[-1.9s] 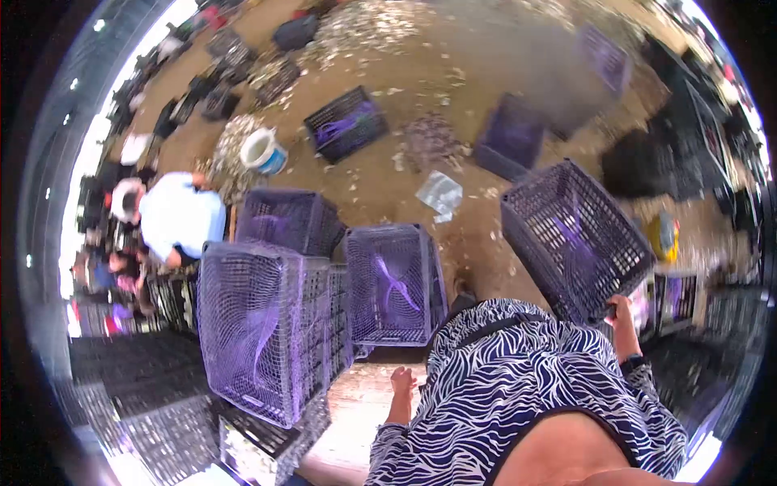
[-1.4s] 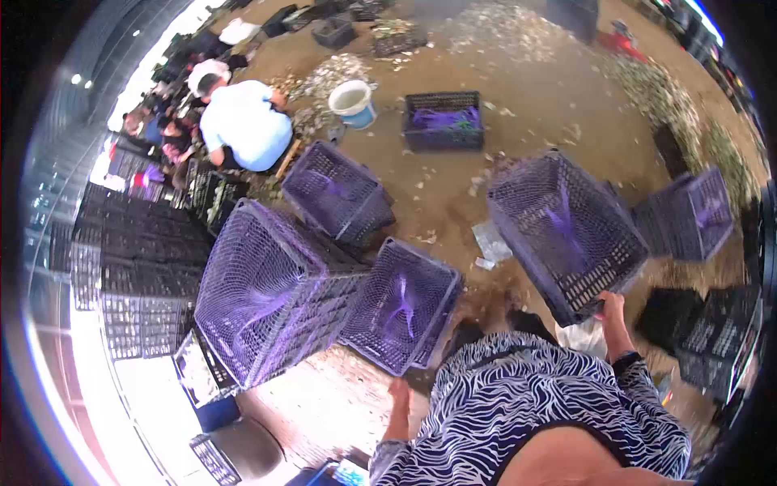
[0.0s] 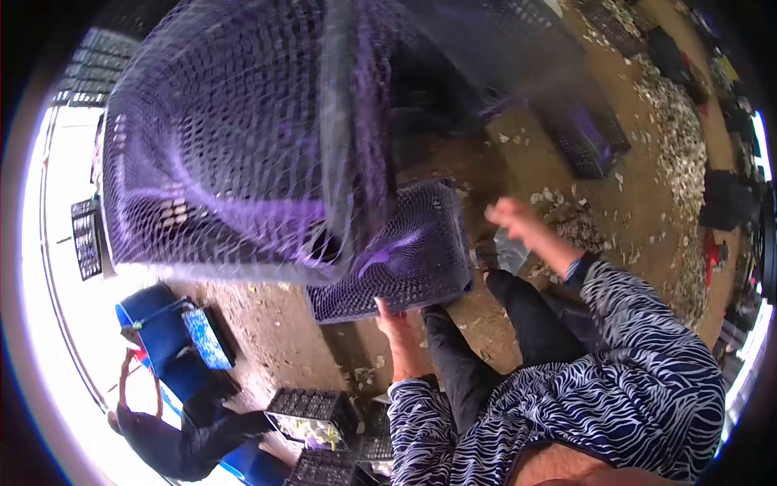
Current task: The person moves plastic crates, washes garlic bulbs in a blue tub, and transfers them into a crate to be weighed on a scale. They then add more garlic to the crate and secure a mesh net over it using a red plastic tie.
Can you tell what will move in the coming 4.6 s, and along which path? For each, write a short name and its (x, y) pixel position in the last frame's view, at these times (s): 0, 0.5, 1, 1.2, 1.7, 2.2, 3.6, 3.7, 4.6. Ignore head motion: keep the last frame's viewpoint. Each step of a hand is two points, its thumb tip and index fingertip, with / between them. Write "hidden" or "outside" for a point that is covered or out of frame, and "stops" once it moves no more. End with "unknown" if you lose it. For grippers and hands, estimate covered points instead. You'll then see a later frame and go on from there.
black crate with purple mesh net: (395, 255) (398, 254) (501, 267) (535, 255) (581, 232) (589, 238) (570, 187) (554, 173) (543, 153)
black crate with purple mesh net: (243, 146) (243, 146) (243, 146) (243, 146) (229, 93) (227, 36) (264, 61) (267, 55) (280, 48)
left hand: (374, 299)/(383, 297) (402, 313)/(396, 305) (493, 341)/(487, 331) (354, 362)/(376, 316) (214, 176)/(225, 166) (186, 113)/(171, 92) (174, 109)/(184, 93) (174, 92)/(186, 73) (170, 78)/(173, 80)
right hand: (487, 213)/(505, 218) (484, 266)/(479, 255) (590, 312)/(591, 285) (611, 323)/(612, 300) (637, 328)/(641, 308) (641, 338)/(642, 317) (599, 225)/(597, 231) (594, 207)/(591, 215) (369, 215)/(397, 163)

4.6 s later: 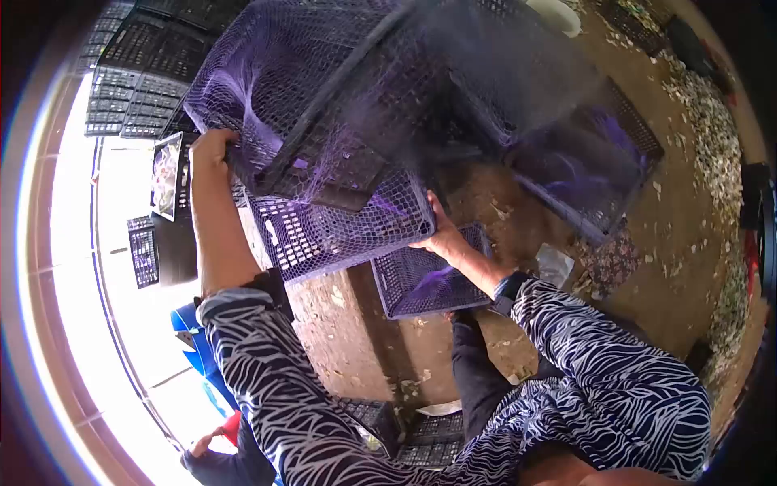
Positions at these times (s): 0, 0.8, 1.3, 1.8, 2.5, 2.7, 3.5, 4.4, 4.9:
black crate with purple mesh net: (322, 97) (313, 99) (327, 72) stops
black crate with purple mesh net: (431, 277) (431, 277) (431, 277) (437, 271) (372, 316) (316, 347) (149, 335) (106, 283) (80, 248)
left hand: (231, 134)/(233, 133) (250, 162)/(237, 147) (259, 289)/(249, 288) (447, 347)/(445, 343) (416, 399)/(418, 393) (364, 419)/(371, 412) (162, 397)/(168, 377) (116, 312)/(118, 306) (97, 256)/(99, 249)
right hand: (408, 243)/(432, 196) (429, 156)/(434, 144) (464, 205)/(461, 196) (487, 263)/(496, 255) (413, 314)/(415, 312) (354, 344)/(354, 346) (159, 337)/(163, 342) (102, 283)/(107, 268) (112, 247)/(118, 244)

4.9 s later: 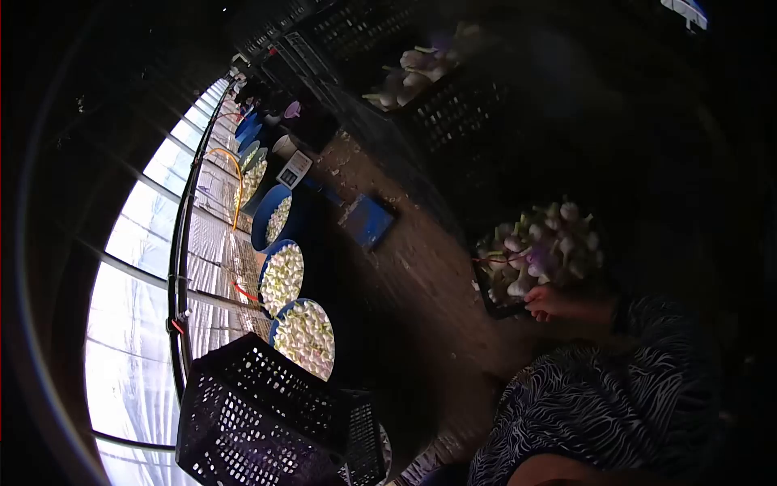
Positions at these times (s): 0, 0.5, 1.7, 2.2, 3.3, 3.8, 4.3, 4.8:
black crate with purple mesh net: (261, 419) (292, 121) (398, 44) (384, 55) stops
left hand: (393, 401)/(383, 392) (228, 243)/(255, 215) (433, 112)/(401, 104) (473, 311)/(460, 294) (545, 272)/(516, 253) (525, 263)/(508, 251) (511, 258)/(504, 258) (540, 245)/(534, 245)
right hand: (525, 308)/(524, 306) (540, 339)/(540, 322) (641, 301)/(642, 293) (588, 251)/(590, 232) (576, 232)/(577, 204) (597, 226)/(599, 219) (603, 222)/(600, 219) (619, 241)/(618, 243)

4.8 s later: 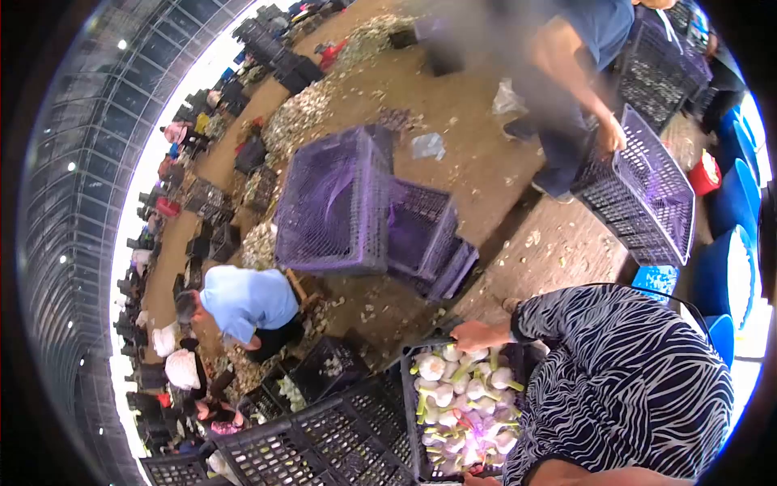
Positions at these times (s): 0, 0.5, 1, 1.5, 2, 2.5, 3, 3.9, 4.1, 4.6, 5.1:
black crate with purple mesh net: hidden hidden (367, 163) (367, 163) (367, 163) (367, 163) (367, 163) (367, 163) (367, 163) (367, 163) (394, 191)
black crate full of garlic bulbs: (466, 408) (503, 336) (565, 247) (578, 204) (579, 182) (574, 198) (563, 202) (493, 204) (491, 203) (485, 207) (485, 207)
left hand: (454, 427)/(452, 426) (443, 401)/(444, 396) (502, 265)/(499, 266) (513, 186)/(509, 193) (515, 158)/(513, 162) (514, 201)/(510, 205) (512, 238)/(512, 242) (468, 239)/(468, 241) (461, 233)/(460, 236) (487, 235)/(475, 247) (603, 318)/(606, 311)
right hand: (461, 345)/(460, 340) (558, 276)/(561, 271) (624, 226)/(626, 228) (643, 219)/(646, 224) (649, 214)/(650, 221) (636, 195)/(638, 200) (616, 165)/(619, 171) (521, 166)/(525, 167) (522, 174)/(526, 177) (464, 132)/(450, 125) (407, 149)/(404, 150)

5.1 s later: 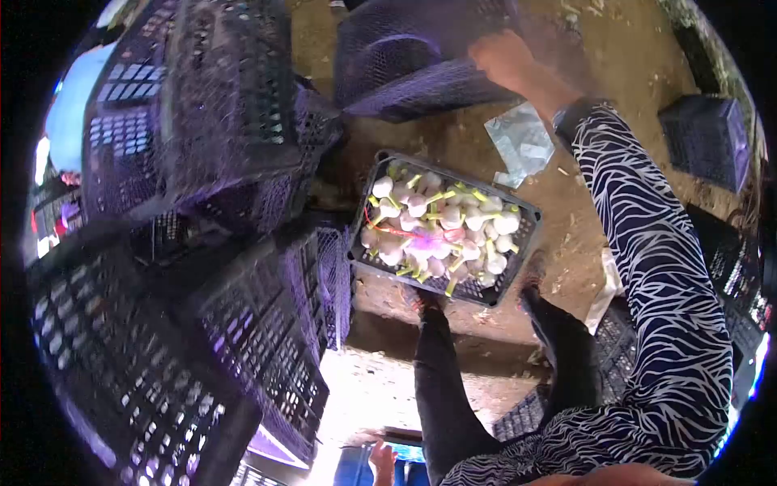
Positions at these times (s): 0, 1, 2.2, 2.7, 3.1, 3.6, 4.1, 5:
black crate with purple mesh net: (419, 57) (625, 301) (459, 449) (350, 438) (331, 439) (200, 483) (191, 446) (200, 459)
left hand: (370, 442)/(382, 436) outside/(457, 485) outside outside outside outside/(243, 480) outside (199, 485)/(196, 482)
right hand: (488, 61)/(482, 56) (706, 343)/(715, 326) outside outside outside unknown

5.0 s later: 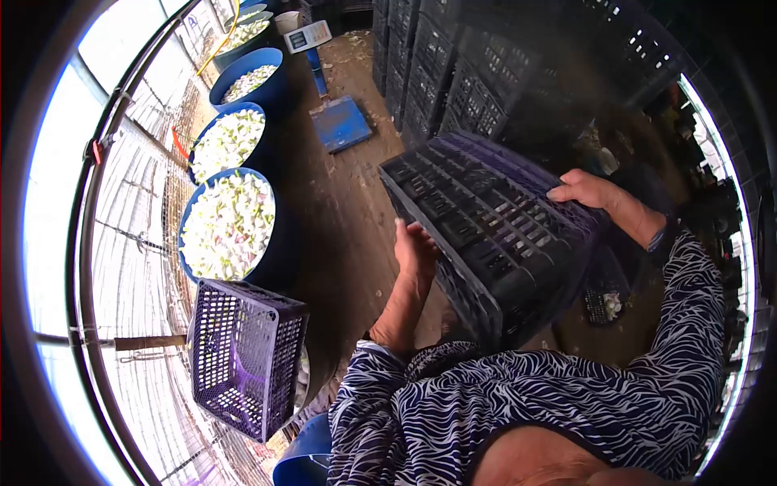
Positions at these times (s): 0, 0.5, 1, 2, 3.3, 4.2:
black crate with purple mesh net: (495, 231) (414, 212) (353, 161) (381, 110) (357, 130) (338, 147)
black crate with purple mesh net: (619, 49) (619, 49) (619, 49) (619, 49) (642, 1) (674, 231)
left hand: (397, 222)/(420, 217) (328, 224)/(353, 212) (326, 224)/(347, 221) (371, 111)/(367, 123) (341, 108)/(328, 124) (338, 145)/(325, 139)
right hand: (551, 197)/(551, 201) (488, 163)/(486, 174) (409, 129)/(404, 135) (360, 138)/(367, 139) unknown

